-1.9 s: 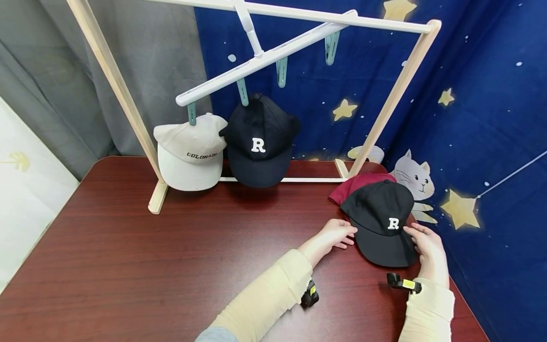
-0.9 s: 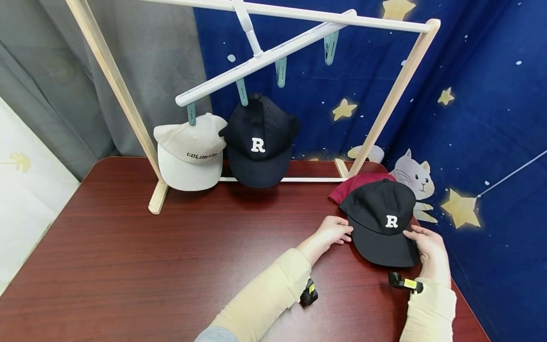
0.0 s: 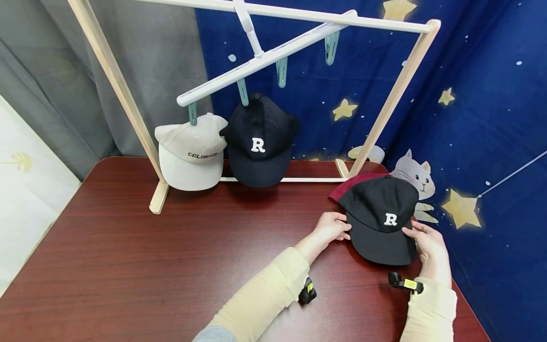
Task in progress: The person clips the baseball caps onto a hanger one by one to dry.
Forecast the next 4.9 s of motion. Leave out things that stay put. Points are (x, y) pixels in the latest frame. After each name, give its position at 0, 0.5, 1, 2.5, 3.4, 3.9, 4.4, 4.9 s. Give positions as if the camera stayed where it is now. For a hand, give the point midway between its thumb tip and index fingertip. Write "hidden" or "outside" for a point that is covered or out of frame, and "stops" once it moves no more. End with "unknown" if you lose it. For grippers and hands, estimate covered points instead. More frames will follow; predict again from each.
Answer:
black baseball cap with white R: (380, 218) (378, 215) (376, 215) (361, 201) (353, 191) (347, 187) (343, 183) (336, 178)
left hand: (347, 225) (343, 221) (340, 218) (324, 206) (313, 196) (308, 194) (304, 191) (296, 189)
right hand: (399, 227) (397, 225) (394, 223) (382, 208) (373, 199) (369, 194) (364, 190) (357, 184)

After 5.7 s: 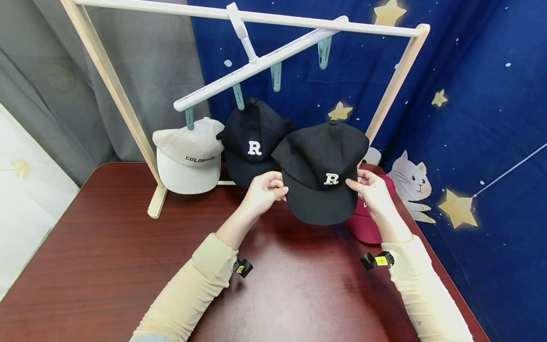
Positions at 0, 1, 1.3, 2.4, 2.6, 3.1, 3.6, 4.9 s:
black baseball cap with white R: (321, 171) (312, 158) (308, 156) (302, 150) (301, 149) stops
left hand: (282, 187) (272, 179) (270, 177) (265, 169) (263, 168) (261, 165) (255, 154) (256, 107)
right hand: (343, 177) (334, 160) (331, 158) (326, 152) stops

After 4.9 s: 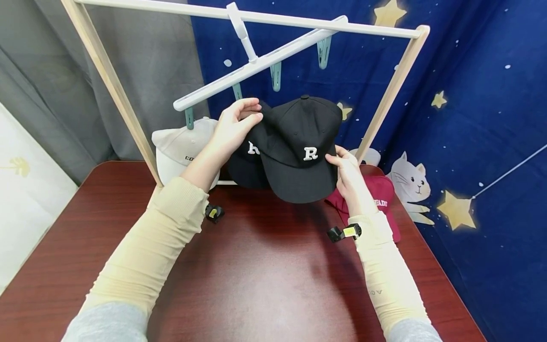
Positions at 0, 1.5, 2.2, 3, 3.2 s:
left hand: (256, 107) (264, 81) (266, 81) (271, 75) (272, 73)

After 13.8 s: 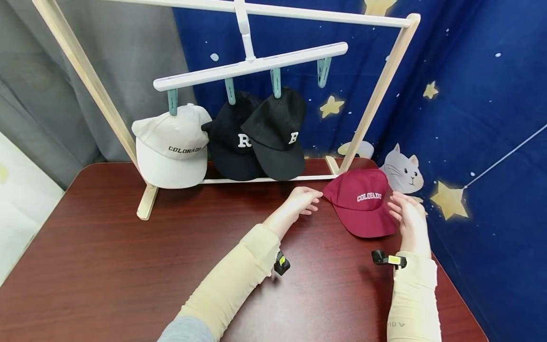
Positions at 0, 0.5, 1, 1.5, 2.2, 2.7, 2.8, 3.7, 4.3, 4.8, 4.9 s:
maroon Colorado baseball cap: (362, 201) (362, 201) (362, 201) (363, 202) (362, 203) (362, 202) (361, 202) (359, 202) (352, 202) stops
left hand: (317, 195) (322, 203) (326, 206) (329, 207) (333, 208) (332, 207) (332, 207) (328, 205) (324, 207) stops
right hand: (391, 194) (388, 200) (388, 204) (389, 206) (388, 209) (385, 211) (384, 211) (380, 213) (374, 209) stops

